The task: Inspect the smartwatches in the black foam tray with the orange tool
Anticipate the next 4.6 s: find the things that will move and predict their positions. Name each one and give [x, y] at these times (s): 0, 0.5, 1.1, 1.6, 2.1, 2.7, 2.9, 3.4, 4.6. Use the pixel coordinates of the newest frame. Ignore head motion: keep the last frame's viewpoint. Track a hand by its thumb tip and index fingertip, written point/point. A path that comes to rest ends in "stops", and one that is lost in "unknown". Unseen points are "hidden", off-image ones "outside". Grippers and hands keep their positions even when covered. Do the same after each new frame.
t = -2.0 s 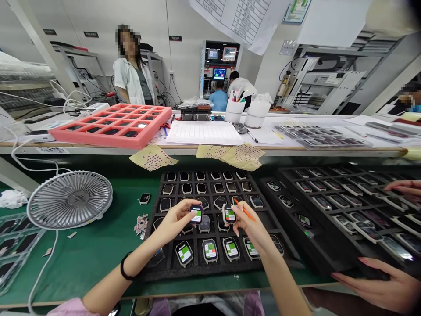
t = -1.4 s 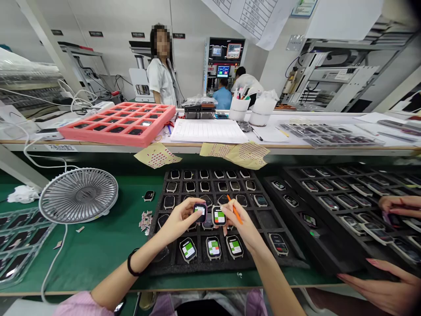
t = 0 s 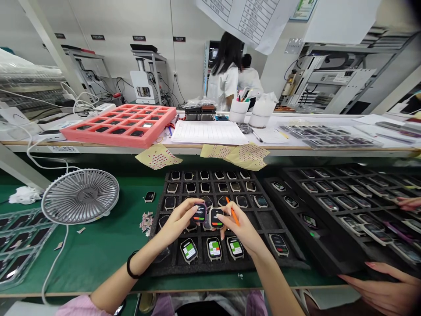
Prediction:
left hand: [199, 206]/[204, 203] [198, 206]/[202, 201] [204, 214]/[203, 202] [201, 209]/[204, 201] [205, 216]/[204, 202] [201, 208]/[204, 211] [203, 213]/[205, 206] [200, 208]/[203, 206] [199, 207]/[203, 206]
right hand: [219, 214]/[230, 217] [220, 212]/[229, 216] [218, 220]/[230, 218] [218, 218]/[229, 218] [216, 223]/[228, 218] [218, 212]/[230, 217] [217, 215]/[229, 217] [219, 212]/[228, 218] [215, 225]/[228, 219]

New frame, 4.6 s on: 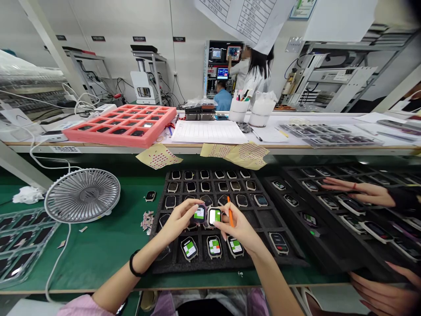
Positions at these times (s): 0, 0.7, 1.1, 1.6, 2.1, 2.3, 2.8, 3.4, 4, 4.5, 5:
purple smartwatch: [199, 213] [198, 212] [199, 215] [200, 211] [200, 214] [200, 211] [195, 215] [199, 212] [200, 209] [202, 211] [208, 221]
left hand: [200, 205]/[204, 204] [200, 205]/[204, 203] [200, 205]/[204, 206] [204, 212]/[204, 202] [203, 213]/[204, 206] [205, 218]/[204, 204] [203, 209]/[201, 208] [201, 207]/[204, 203] [200, 206]/[203, 201] [206, 223]/[205, 200] [204, 223]/[217, 211]
right hand: [215, 223]/[228, 217] [221, 208]/[230, 216] [219, 208]/[231, 216] [214, 219]/[230, 216] [216, 220]/[227, 218] [217, 220]/[228, 217] [215, 213]/[229, 215] [218, 207]/[231, 214] [221, 206]/[230, 215] [224, 205]/[232, 214] [212, 215]/[223, 219]

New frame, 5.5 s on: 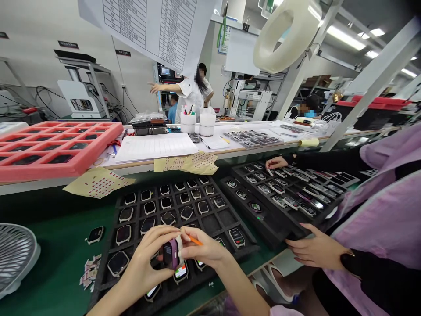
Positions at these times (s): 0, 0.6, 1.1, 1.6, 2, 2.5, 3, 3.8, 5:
orange stick tool: [193, 239] [184, 238] [213, 241] [213, 250] [214, 252] [215, 254] [271, 245] [250, 247] [190, 261]
purple smartwatch: [170, 255] [172, 256] [167, 247] [168, 248] [169, 246] [172, 246] [200, 227] [231, 219] [231, 219]
silver smartwatch: [179, 250] [181, 251] [176, 243] [176, 243] [177, 241] [180, 241] [207, 226] [213, 226] [213, 226]
left hand: [171, 256]/[181, 237] [177, 261]/[181, 238] [172, 258]/[173, 230] [172, 257]/[173, 230] [171, 256]/[173, 228] [175, 257]/[177, 230] [206, 237]/[204, 220] [209, 224]/[202, 220] [156, 308]/[153, 283]
right hand: [179, 259]/[188, 242] [172, 261]/[188, 244] [224, 231]/[195, 245] [214, 236]/[191, 260] [213, 236]/[190, 260] [215, 239]/[192, 263] [278, 230]/[250, 241] [240, 238]/[229, 245] [177, 262]/[171, 267]

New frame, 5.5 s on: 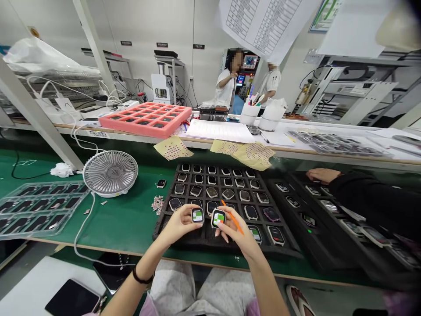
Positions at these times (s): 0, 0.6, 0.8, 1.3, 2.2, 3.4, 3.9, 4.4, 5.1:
orange stick tool: [233, 218] [232, 220] [230, 220] [230, 220] [231, 218] [228, 219] stops
silver smartwatch: [218, 219] [217, 220] [216, 221] [216, 223] [216, 221] [215, 222] stops
left hand: [203, 226]/[199, 209] [199, 210]/[202, 206] [199, 212]/[201, 206] stops

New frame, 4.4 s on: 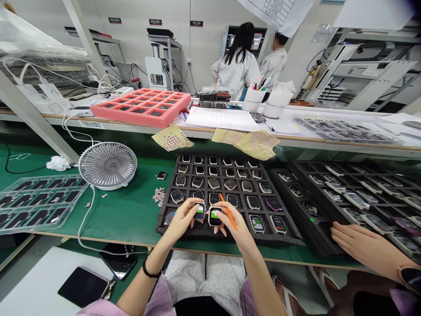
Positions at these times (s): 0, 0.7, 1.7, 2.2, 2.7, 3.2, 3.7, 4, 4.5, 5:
silver smartwatch: [198, 212] [198, 207] [199, 211] [199, 209] [196, 215] [197, 213] [197, 207] [196, 204] [212, 220] [214, 220]
left hand: [200, 205]/[203, 203] [200, 205]/[202, 198] [201, 206]/[203, 202] [205, 212]/[203, 202] [203, 208]/[202, 208] [200, 204]/[203, 204] [200, 205]/[201, 197] [203, 214]/[199, 193] [209, 221]/[219, 209] [212, 222]/[219, 209]
right hand: [217, 211]/[215, 209] [217, 214]/[216, 207] [219, 212]/[216, 209] [214, 219]/[215, 208] [216, 212]/[216, 210] [213, 216]/[215, 209] [217, 216]/[216, 206] [217, 215]/[218, 205] [215, 215]/[212, 205] [225, 230]/[217, 211]

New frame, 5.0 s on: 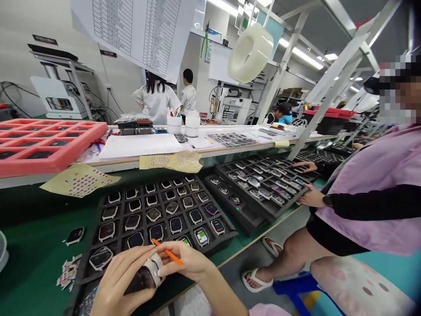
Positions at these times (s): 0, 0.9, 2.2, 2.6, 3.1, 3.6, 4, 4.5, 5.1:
orange stick tool: [168, 253] [163, 259] [186, 255] [184, 257] [212, 240] [207, 234] [209, 234] [211, 231] [207, 232]
silver smartwatch: [146, 276] [146, 281] [140, 275] [140, 274] [96, 299] [92, 303] stops
silver smartwatch: [156, 267] [157, 271] [153, 264] [152, 264] [135, 275] stops
silver smartwatch: [185, 242] [185, 242] [185, 242] [185, 242] [185, 242] [185, 242] [185, 247] [176, 234] [175, 242]
left hand: [149, 276]/[153, 254] [149, 277]/[155, 258] [147, 280]/[146, 254] [147, 280]/[145, 254] [113, 308]/[116, 273] [171, 267]/[175, 255] [187, 258]/[182, 244] [182, 238]/[176, 221] [180, 241]/[180, 230]
right hand: [157, 282]/[150, 258] [155, 284]/[145, 254] [186, 247]/[167, 268] [180, 250]/[161, 270] [203, 229]/[197, 236] [199, 230]/[198, 230] [200, 231]/[194, 235] [199, 237]/[192, 225] [196, 233]/[189, 232]

